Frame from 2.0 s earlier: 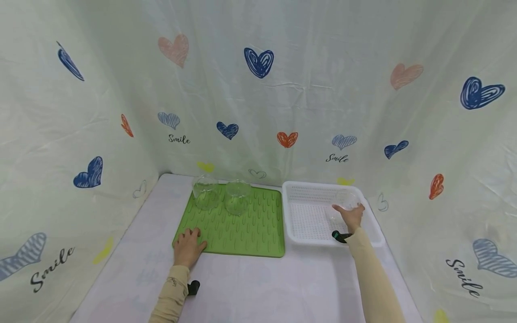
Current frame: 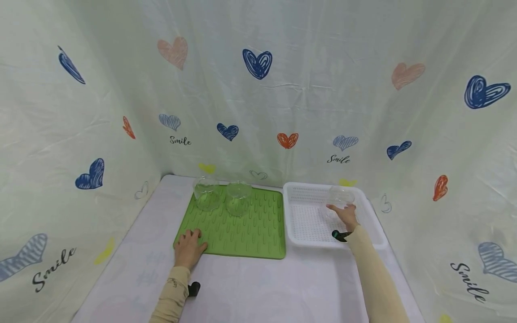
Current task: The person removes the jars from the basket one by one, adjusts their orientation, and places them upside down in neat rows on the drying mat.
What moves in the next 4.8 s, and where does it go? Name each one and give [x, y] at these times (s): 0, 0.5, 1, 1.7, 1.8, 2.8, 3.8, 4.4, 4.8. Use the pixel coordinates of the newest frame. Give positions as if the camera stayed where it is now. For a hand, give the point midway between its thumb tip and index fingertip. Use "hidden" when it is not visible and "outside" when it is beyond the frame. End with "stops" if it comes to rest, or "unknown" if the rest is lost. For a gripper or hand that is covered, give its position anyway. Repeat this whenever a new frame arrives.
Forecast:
clear plastic jar: [339, 207] [339, 206] [336, 201] [326, 191] [322, 189] [301, 191] [291, 203] [287, 207] [285, 211]
left hand: [200, 243] [199, 243] [200, 243] [199, 243] [199, 243] [199, 243] [204, 228] [259, 204] [274, 211]
right hand: [340, 206] [339, 207] [335, 203] [324, 190] [321, 189] [303, 190] [293, 203] [287, 207] [286, 211]

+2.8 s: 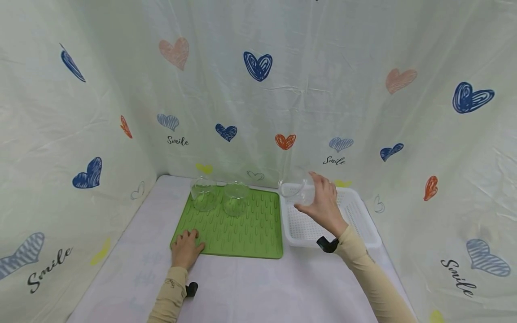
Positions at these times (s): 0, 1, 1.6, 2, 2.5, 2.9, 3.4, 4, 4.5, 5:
clear plastic jar: [300, 191] [290, 202] [286, 206] [284, 210] [279, 214] [276, 215] [276, 214] [274, 208] stops
left hand: [197, 243] [203, 228] [259, 203] [273, 210] [276, 215] [275, 217] [271, 215] [265, 211] stops
right hand: [301, 190] [291, 203] [286, 206] [285, 210] unknown

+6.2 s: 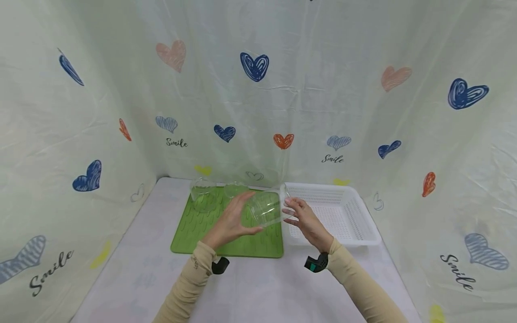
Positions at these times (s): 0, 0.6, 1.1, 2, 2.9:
left hand: [255, 213] [225, 237] [213, 248] stops
right hand: [285, 200] [284, 195] [279, 189] [267, 191] [264, 194]

